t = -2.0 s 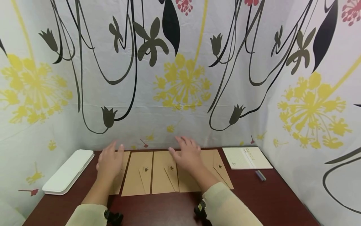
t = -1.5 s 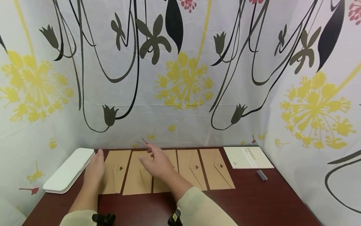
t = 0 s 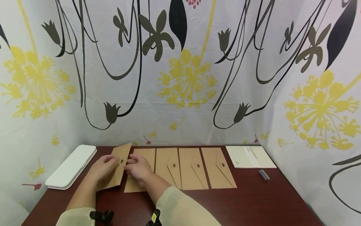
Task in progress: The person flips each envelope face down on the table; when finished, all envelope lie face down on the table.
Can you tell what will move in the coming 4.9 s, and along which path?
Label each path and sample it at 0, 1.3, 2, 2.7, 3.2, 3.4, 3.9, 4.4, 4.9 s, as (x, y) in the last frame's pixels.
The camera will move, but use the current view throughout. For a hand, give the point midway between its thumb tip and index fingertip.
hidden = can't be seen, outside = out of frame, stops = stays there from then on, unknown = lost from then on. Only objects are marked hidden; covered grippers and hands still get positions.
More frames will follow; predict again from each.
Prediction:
left hand: (118, 156) (123, 151) (111, 152) (108, 159) (111, 155) (122, 153) (140, 150) (137, 155) (137, 156)
right hand: (129, 160) (119, 158) (121, 164) (126, 164) (138, 158) (149, 154) (160, 152) (160, 157) (160, 157)

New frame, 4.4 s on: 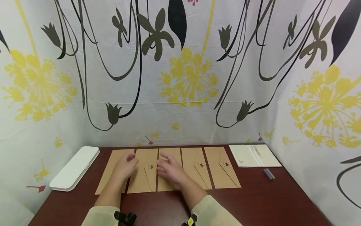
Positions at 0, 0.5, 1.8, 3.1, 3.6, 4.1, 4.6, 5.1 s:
left hand: (139, 156) (139, 156) (154, 154) (141, 151) (135, 157) (135, 159) (142, 154) (161, 150)
right hand: (162, 157) (162, 157) (152, 161) (154, 163) (157, 163) (157, 162) (166, 154) (183, 152)

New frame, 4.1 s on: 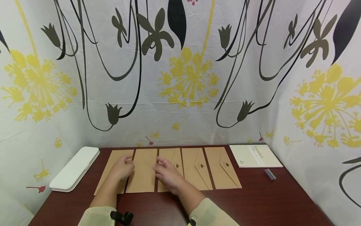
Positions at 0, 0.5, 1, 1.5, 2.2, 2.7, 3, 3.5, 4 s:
left hand: (135, 160) (142, 154) (161, 151) (163, 156) (164, 157) (167, 159) (176, 160) (178, 156) (177, 154)
right hand: (158, 162) (166, 154) (184, 153) (187, 156) (186, 158) (187, 156) (183, 157) (178, 157) (176, 158)

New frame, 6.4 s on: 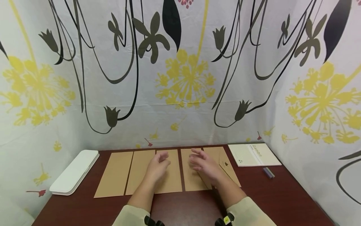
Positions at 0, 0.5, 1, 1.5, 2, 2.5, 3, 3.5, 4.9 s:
left hand: (172, 157) (189, 157) (191, 163) (192, 164) (195, 165) (200, 164) (201, 160) (198, 159) (186, 164)
right hand: (194, 153) (215, 154) (213, 158) (212, 159) (212, 158) (206, 160) (200, 162) (198, 162) (210, 157)

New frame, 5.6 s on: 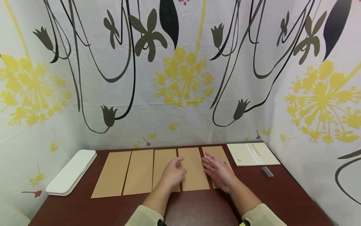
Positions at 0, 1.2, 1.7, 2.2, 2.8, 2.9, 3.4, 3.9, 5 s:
left hand: (188, 164) (218, 163) (216, 167) (217, 167) (216, 166) (216, 166) (222, 169) (224, 165) (215, 166)
right hand: (210, 155) (242, 151) (241, 154) (240, 155) (239, 156) (239, 155) (230, 156) (222, 158) (233, 155)

